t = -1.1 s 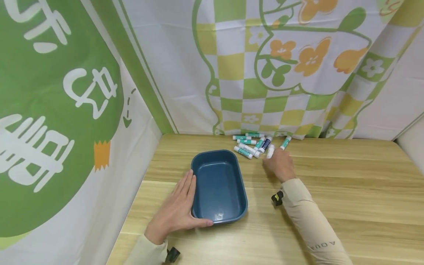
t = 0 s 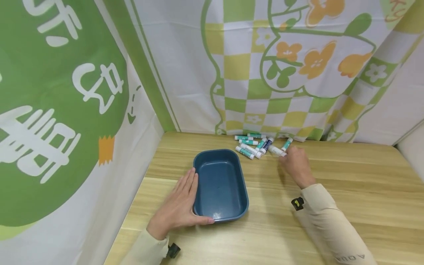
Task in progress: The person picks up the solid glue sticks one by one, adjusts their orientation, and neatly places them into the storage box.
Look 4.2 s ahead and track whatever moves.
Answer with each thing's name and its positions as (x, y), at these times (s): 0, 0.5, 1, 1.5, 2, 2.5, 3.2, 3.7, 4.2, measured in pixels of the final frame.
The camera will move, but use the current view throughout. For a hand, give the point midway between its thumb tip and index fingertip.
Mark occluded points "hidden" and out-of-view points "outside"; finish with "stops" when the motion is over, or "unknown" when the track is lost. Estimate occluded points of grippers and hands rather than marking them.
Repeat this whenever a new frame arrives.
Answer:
white glue stick: (278, 151) (267, 143) (247, 143) (227, 151) (218, 158) (216, 162) stops
right hand: (277, 158) (268, 145) (249, 144) (229, 150) (218, 158) (217, 161) (218, 162) (220, 156) (239, 150)

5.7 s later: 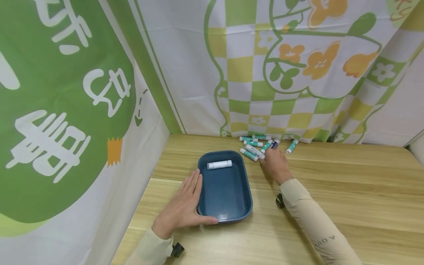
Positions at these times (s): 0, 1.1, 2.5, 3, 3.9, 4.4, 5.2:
white glue stick with printed label: (255, 152) (252, 140) (220, 168) stops
right hand: (257, 160) (255, 143) (221, 166) (224, 167) (225, 166) (230, 151) (244, 161)

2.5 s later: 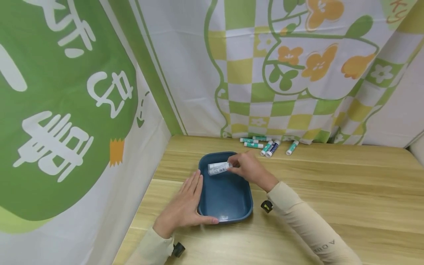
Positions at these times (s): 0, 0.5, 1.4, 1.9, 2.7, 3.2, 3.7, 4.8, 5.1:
green and white glue stick: (248, 162) (248, 162) (248, 162) (248, 162) (248, 162) (247, 163) (247, 163) (249, 157) (248, 153)
right hand: (222, 167) (224, 167) (226, 167) (231, 152) (244, 162) (245, 166) (245, 166) (248, 159) (249, 154)

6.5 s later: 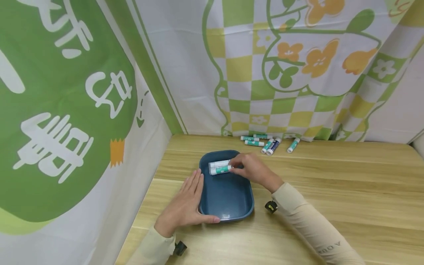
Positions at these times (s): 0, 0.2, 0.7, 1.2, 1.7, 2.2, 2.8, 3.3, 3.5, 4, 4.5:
navy blue glue stick: (273, 146) (273, 146) (273, 146) (273, 146) (273, 146) (273, 146) (274, 146) (274, 146) (274, 146) (277, 144) (280, 140)
right hand: (223, 168) (221, 169) (225, 173) (226, 171) (224, 170) (234, 155) (264, 152) (264, 152) (265, 152) (270, 154) (276, 145)

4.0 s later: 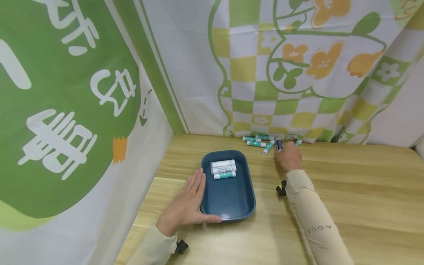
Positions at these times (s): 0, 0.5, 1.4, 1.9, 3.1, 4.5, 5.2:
navy blue glue stick: (279, 145) (283, 141) (278, 137) (259, 140) (223, 177) (224, 181) (225, 180)
right hand: (272, 155) (278, 146) (279, 140) (261, 143) (224, 175) (230, 177) (248, 154)

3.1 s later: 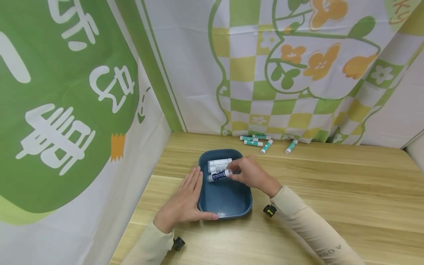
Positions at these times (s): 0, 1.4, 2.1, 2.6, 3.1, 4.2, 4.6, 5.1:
green and white glue stick: (291, 146) (291, 146) (291, 146) (291, 146) (292, 146) (295, 143) (294, 145) (283, 143)
right hand: (221, 173) (227, 175) (245, 153) (268, 153) (283, 157) (286, 151) (290, 153) (281, 147)

